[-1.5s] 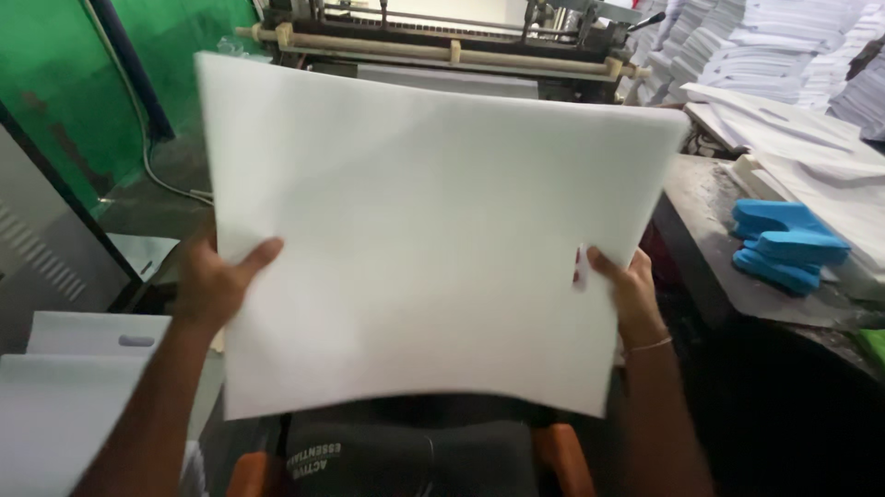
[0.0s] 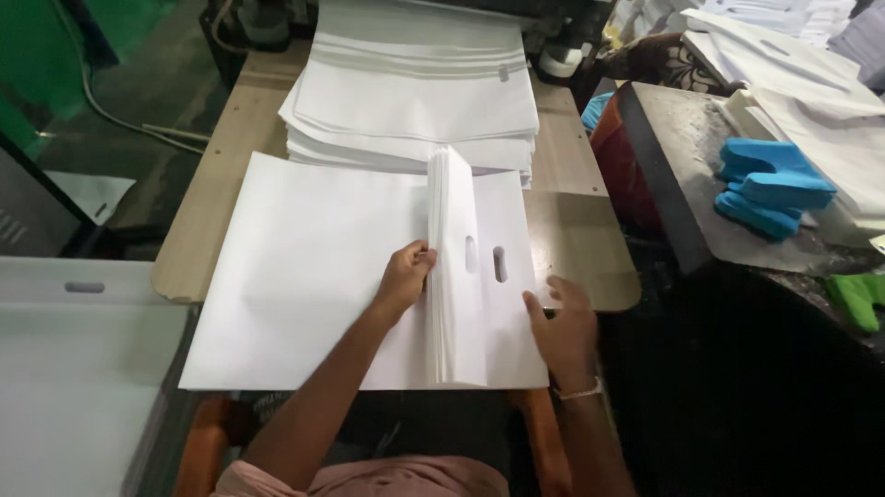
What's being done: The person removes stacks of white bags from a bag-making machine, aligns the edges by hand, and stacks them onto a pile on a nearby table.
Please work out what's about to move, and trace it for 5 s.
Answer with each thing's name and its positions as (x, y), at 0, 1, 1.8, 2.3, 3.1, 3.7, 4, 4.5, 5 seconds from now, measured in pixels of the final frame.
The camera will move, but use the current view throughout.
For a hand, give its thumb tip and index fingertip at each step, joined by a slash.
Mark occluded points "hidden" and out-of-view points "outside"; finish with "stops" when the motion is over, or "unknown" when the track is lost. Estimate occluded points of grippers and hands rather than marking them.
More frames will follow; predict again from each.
left hand: (434, 251)/(440, 256) (429, 266)/(444, 254) (438, 250)/(442, 263) (437, 270)/(429, 231) (443, 276)/(447, 258) (442, 266)/(438, 261) (436, 268)/(438, 260) (443, 256)/(416, 229) (465, 285)/(468, 268)
right hand: (525, 298)/(543, 279) (540, 299)/(547, 296) (473, 332)/(458, 314) (516, 331)/(531, 315) (508, 329)/(518, 315) (506, 322)/(519, 307) (520, 317)/(529, 299) (535, 313)/(529, 320) (535, 303)/(512, 321)

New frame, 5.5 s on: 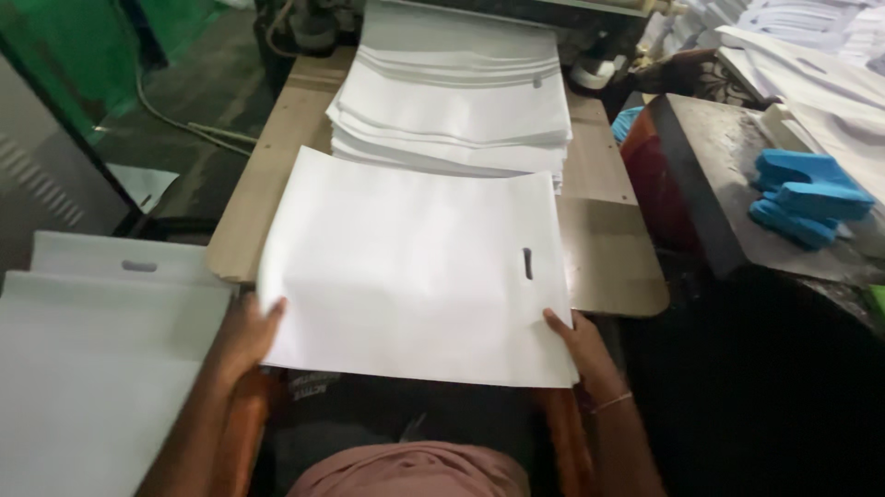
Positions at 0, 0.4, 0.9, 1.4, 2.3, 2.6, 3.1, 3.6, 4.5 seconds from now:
stack of white bags: (418, 276) (416, 285) (427, 248) (430, 152) (427, 234) (424, 280) (384, 268) (484, 211) (454, 299)
left hand: (284, 301)/(274, 318) (278, 265)/(297, 281) (293, 220)/(295, 214) (295, 182)/(266, 155) (302, 196)/(289, 182) (321, 246)/(284, 218) (525, 262)/(488, 240) (485, 110)/(484, 97) (317, 281)/(299, 262)
right hand: (544, 312)/(543, 323) (557, 295)/(543, 307) (551, 230)/(550, 230) (584, 193)/(585, 169) (573, 228)/(558, 235) (549, 308)/(564, 283) (514, 293)/(530, 254) (541, 316)/(531, 311) (528, 296)/(543, 272)

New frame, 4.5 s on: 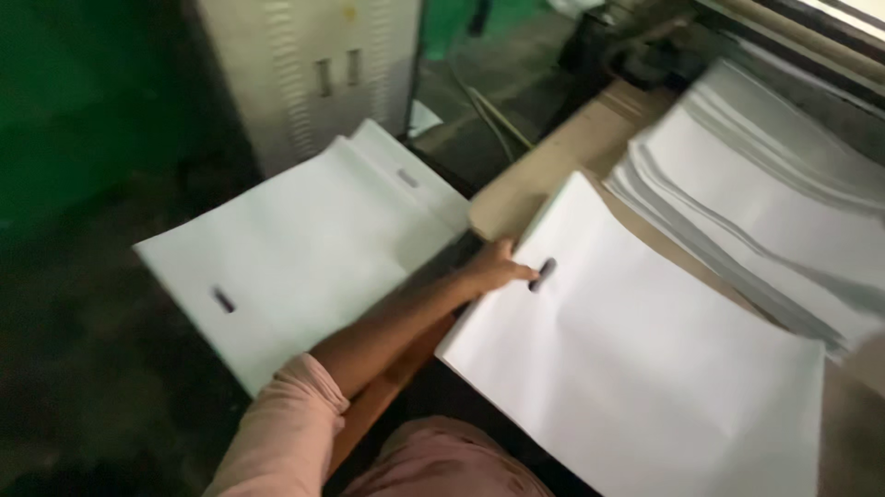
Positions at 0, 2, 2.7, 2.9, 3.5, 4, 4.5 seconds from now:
stack of white bags: (636, 373) (352, 211) stops
stack of white bags: hidden (766, 187) (786, 181) (786, 178) (790, 175) (782, 180) (709, 269)
left hand: (536, 276)/(524, 249) (350, 216)/(338, 201) (628, 151)/(624, 172) (636, 134)/(628, 145) (653, 119)/(638, 130) (653, 143)/(637, 142) (591, 204)/(570, 201)
right hand: (730, 430)/(759, 419) (849, 283)/(835, 285) outside/(873, 310) outside/(882, 309) outside/(883, 299) outside/(884, 263) (815, 380)/(799, 377)

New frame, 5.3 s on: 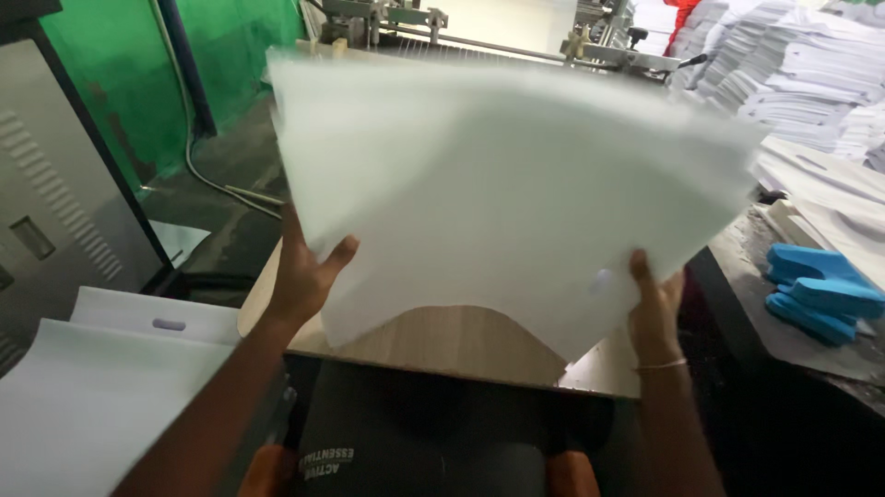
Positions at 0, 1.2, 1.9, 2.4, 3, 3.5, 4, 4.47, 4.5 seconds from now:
stack of white bags: (491, 200) (472, 222) (448, 220) (455, 223) (447, 362) (447, 352) (441, 354) stops
left hand: (356, 237)/(323, 192) (335, 239)/(322, 223) (321, 250)/(299, 220) (329, 268)/(311, 242) (344, 339)/(322, 319) (356, 343)/(327, 279) (524, 354)/(518, 344) (503, 351)/(508, 340) (502, 352)/(507, 339)
right hand: (637, 255)/(654, 223) (620, 266)/(627, 251) (623, 267)/(624, 249) (606, 286)/(602, 273) (577, 372)/(583, 363) (582, 410)/(602, 387) (504, 421)/(518, 387) (601, 401)/(600, 390) (604, 396)/(596, 392)

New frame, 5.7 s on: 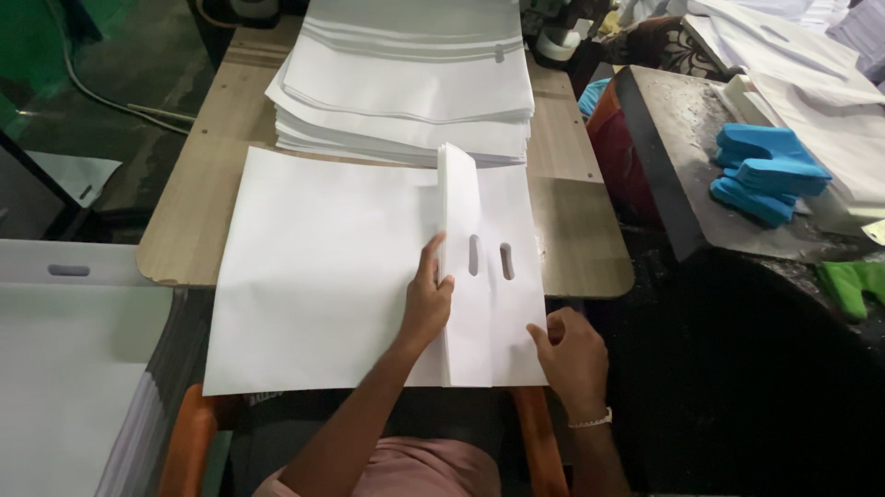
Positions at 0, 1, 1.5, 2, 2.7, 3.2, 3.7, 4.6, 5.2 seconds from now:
stack of white bags: (376, 273) (375, 279) (373, 274) (373, 280) (372, 274) (370, 280) (373, 283) (388, 278) (399, 195)
left hand: (451, 278)/(440, 240) (461, 279)/(462, 266) (454, 281)/(444, 248) (465, 275)/(458, 271) (451, 276)/(438, 244) (459, 269)/(434, 244) (478, 273)/(472, 257) (249, 306)/(232, 305) (232, 184)/(217, 167)
right hand: (532, 327)/(550, 327) (520, 327)/(526, 322) (525, 325)/(540, 317) (466, 344)/(461, 326) (542, 330)/(554, 305) (495, 327)/(505, 310) (536, 304)/(544, 295) (523, 302)/(521, 287) (543, 193)/(549, 186)

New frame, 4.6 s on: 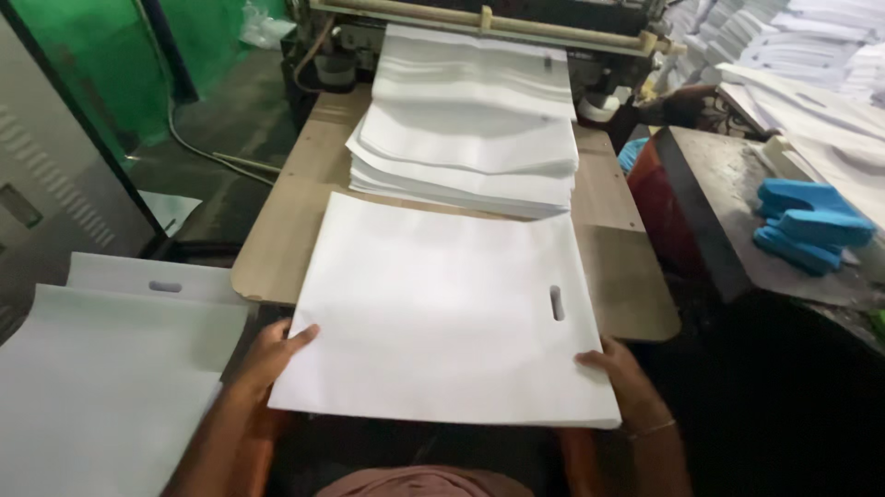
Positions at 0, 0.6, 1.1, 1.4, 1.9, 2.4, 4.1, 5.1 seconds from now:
stack of white bags: (442, 315) (465, 238) (462, 181) (493, 178) (378, 290) outside (160, 320) (160, 320)
left hand: (316, 328)/(297, 326) (327, 218)/(315, 203) (332, 213)/(303, 190) (350, 244)/(319, 216) (241, 343)/(213, 325) outside unknown
right hand: (574, 351)/(570, 337) (601, 247)/(606, 241) (590, 245)/(600, 232) (560, 295)/(582, 284) (497, 289)/(517, 270) (185, 246)/(189, 220) (562, 202)/(575, 205) (574, 164)/(573, 172)

